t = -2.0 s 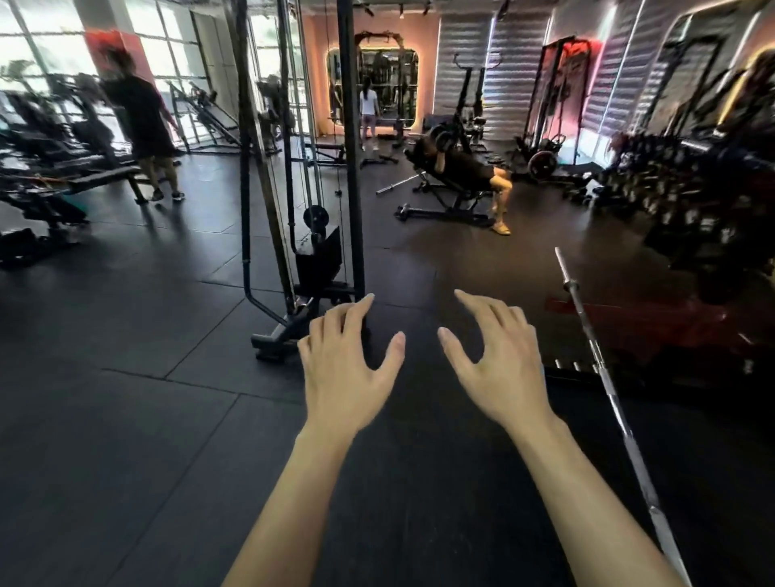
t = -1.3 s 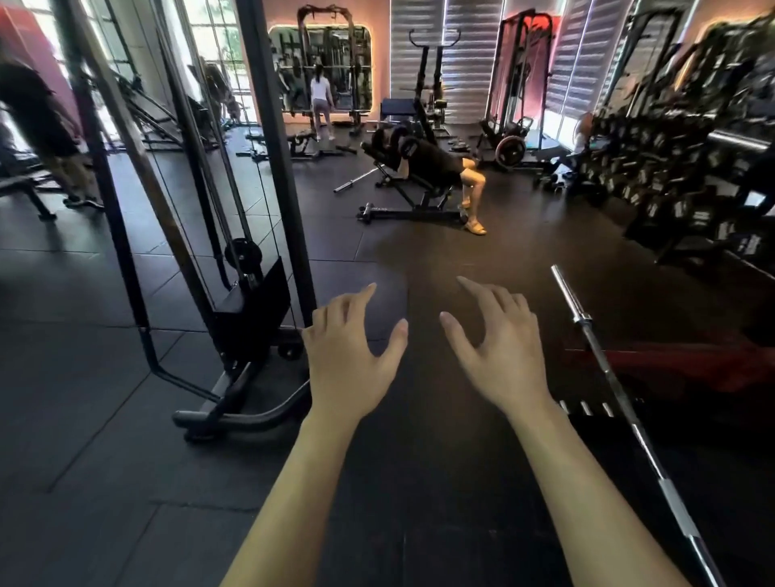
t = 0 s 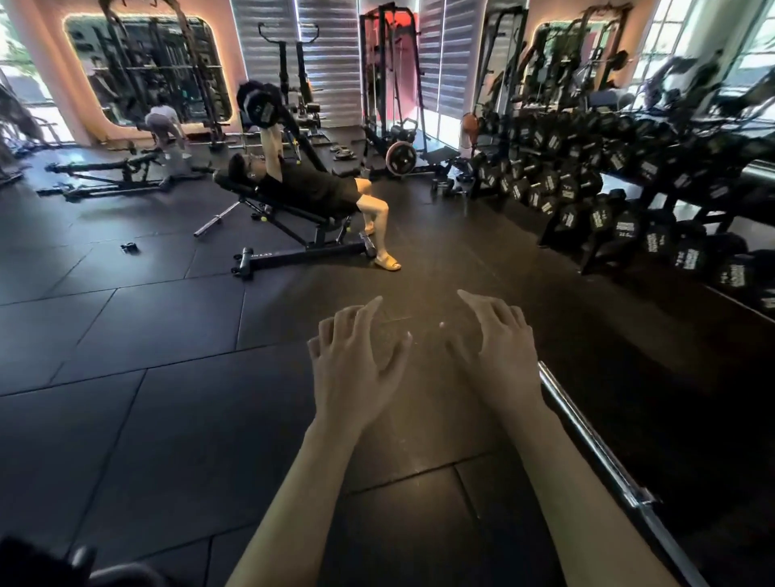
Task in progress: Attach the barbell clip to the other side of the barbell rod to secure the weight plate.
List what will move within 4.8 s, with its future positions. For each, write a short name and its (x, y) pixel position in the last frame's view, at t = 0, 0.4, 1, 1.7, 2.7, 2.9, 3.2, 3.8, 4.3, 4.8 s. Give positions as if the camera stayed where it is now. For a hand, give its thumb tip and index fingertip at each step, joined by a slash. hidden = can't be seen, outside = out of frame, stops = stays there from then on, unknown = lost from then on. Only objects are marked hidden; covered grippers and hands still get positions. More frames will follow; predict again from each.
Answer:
left hand: (408, 329)/(380, 294) (425, 227)/(412, 209) (498, 174)/(492, 162) (579, 147)/(581, 141) (742, 145)/(751, 139) outside outside outside outside outside
right hand: (445, 319)/(460, 287) (450, 225)/(467, 209) (517, 172)/(531, 164) (592, 149)/(609, 142) (758, 152)/outside outside outside outside outside outside

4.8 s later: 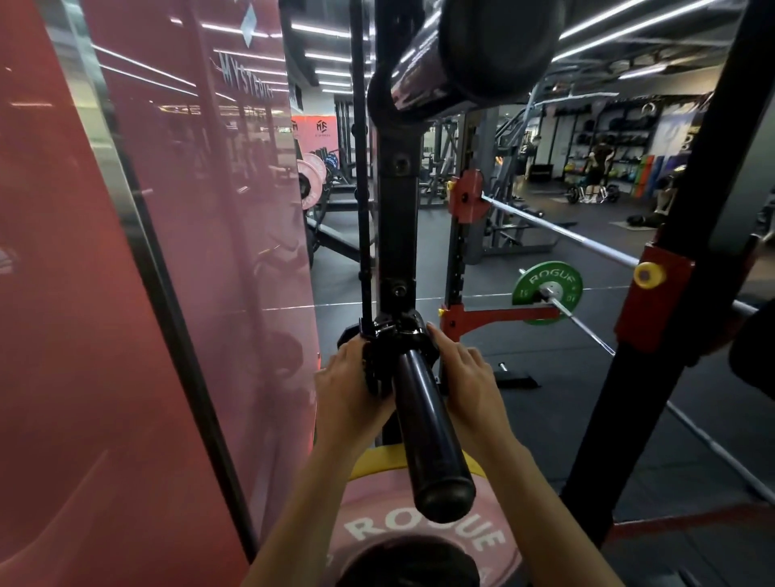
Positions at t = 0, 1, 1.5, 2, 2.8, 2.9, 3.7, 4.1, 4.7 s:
black barbell clip: (398, 347) (431, 461) outside hidden hidden hidden outside outside outside
left hand: (398, 377)/(382, 341) (450, 541)/(395, 482) outside unknown
right hand: (414, 384)/(432, 323) (456, 532)/(474, 435) outside unknown

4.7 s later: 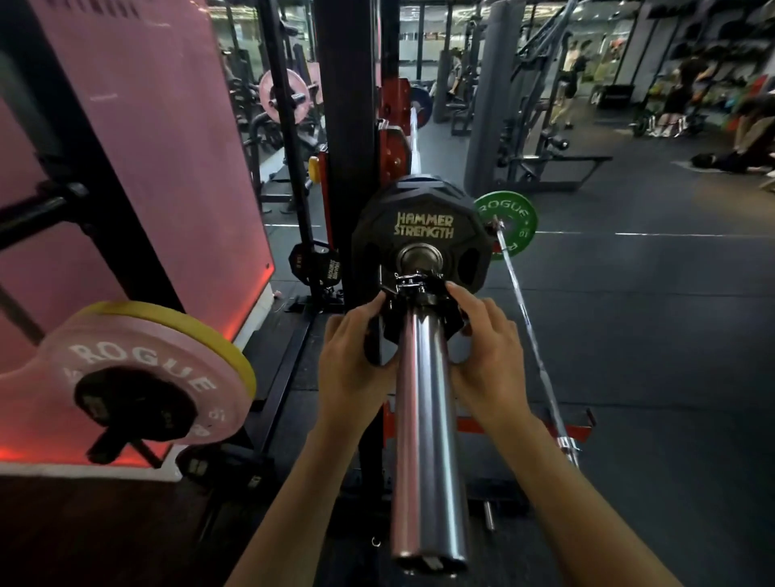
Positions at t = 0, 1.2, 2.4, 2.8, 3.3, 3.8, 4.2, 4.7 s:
black barbell clip: (420, 304) (424, 274) (428, 265) (423, 265) (422, 266) (422, 266) (420, 270) (422, 276)
left hand: (404, 344)/(383, 293) (414, 290)/(400, 250) (401, 287)/(419, 225) (406, 286)/(412, 230) (408, 288)/(407, 235) (409, 283)/(409, 236) (408, 286)/(410, 235) (413, 334)/(399, 248)
right hand: (429, 341)/(452, 282) (437, 302)/(450, 250) (429, 282)/(463, 227) (427, 278)/(440, 236) (427, 286)/(442, 234) (420, 280)/(442, 237) (427, 277)/(443, 247) (433, 327)/(461, 259)

